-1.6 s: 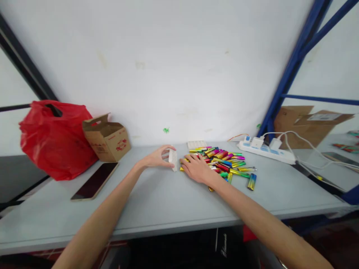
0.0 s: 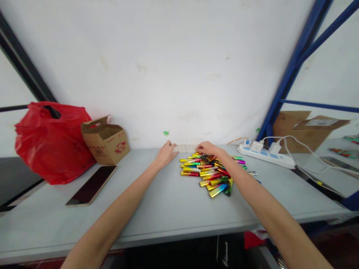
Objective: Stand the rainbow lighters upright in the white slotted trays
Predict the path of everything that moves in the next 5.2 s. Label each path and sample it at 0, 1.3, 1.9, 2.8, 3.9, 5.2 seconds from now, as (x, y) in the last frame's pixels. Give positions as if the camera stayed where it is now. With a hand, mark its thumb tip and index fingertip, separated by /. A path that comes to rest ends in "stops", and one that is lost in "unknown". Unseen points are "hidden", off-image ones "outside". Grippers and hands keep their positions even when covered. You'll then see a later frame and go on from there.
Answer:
white slotted tray: (192, 149) (173, 186) (185, 184) stops
magenta and gold lighter: hidden (215, 149) (196, 144) (195, 156) (175, 169) (174, 169)
left hand: (178, 152)/(177, 146) (161, 196)/(159, 196) (177, 195)/(180, 177) (180, 194)/(178, 177) (175, 194)/(174, 177) (176, 194)/(171, 180)
right hand: (199, 151)/(197, 153) (212, 152)/(211, 150) (195, 141)/(196, 139) (188, 152)/(193, 161) (171, 171)/(178, 172) (189, 150)/(189, 158)

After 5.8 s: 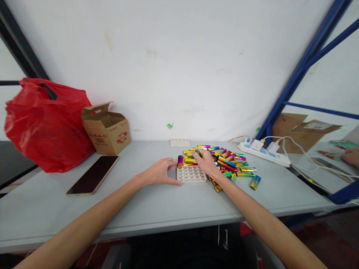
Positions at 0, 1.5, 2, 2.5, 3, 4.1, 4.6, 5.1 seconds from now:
green and gold lighter: (199, 154) (180, 163) (180, 165) (180, 165) (180, 165) (180, 165) hidden hidden
blue and gold lighter: hidden hidden hidden (223, 145) hidden (187, 163) (181, 164) (180, 167)
right hand: (192, 151)/(197, 159) (178, 165)/(185, 166) (228, 162)/(227, 161) (225, 142)/(224, 145) unknown

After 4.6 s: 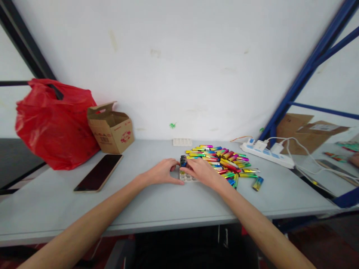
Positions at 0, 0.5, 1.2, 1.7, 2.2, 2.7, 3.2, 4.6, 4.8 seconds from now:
red and gold lighter: hidden (211, 158) (205, 151) (200, 151) (200, 155) (201, 156) (188, 168) (183, 170) (183, 170)
right hand: (181, 170)/(187, 170) (210, 159)/(209, 157) (206, 148)/(205, 146) (197, 142)/(198, 155) (197, 146)/(198, 160) (199, 146)/(196, 159) (186, 165)/(190, 170) (226, 154)/(218, 151) (221, 154)/(218, 154)

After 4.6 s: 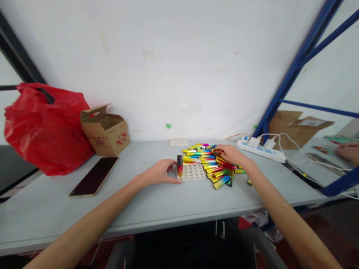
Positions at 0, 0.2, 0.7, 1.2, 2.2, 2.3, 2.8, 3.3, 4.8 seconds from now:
red and gold lighter: hidden (217, 152) (212, 141) (199, 151) (186, 168) (183, 171) (179, 170) (177, 173) (177, 173)
right hand: (222, 152)/(214, 150) (217, 152)/(214, 152) (206, 140)/(208, 141) (195, 143)/(199, 152) (182, 168)/(186, 171) (181, 170)/(184, 172) (177, 175)/(185, 174) (213, 152)/(212, 152) unknown

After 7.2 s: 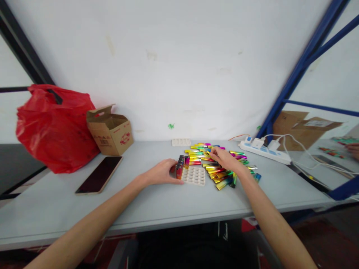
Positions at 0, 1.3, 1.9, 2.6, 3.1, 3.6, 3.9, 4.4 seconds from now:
dark gold lighter: (212, 153) (205, 157) (197, 161) (186, 164) stops
right hand: (210, 154)/(211, 156) (202, 147)/(207, 159) (190, 161)/(193, 163) (184, 165)/(189, 166) (200, 151)/(201, 156) unknown

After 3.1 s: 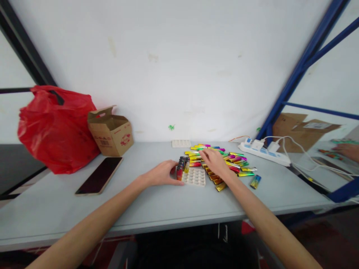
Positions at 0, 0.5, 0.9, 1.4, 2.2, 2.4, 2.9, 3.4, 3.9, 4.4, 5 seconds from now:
green and gold lighter: hidden hidden (210, 151) (204, 153) (199, 164) (195, 168) (186, 168) stops
green and gold lighter: hidden hidden hidden hidden hidden hidden hidden hidden (200, 152) (203, 146) (208, 150)

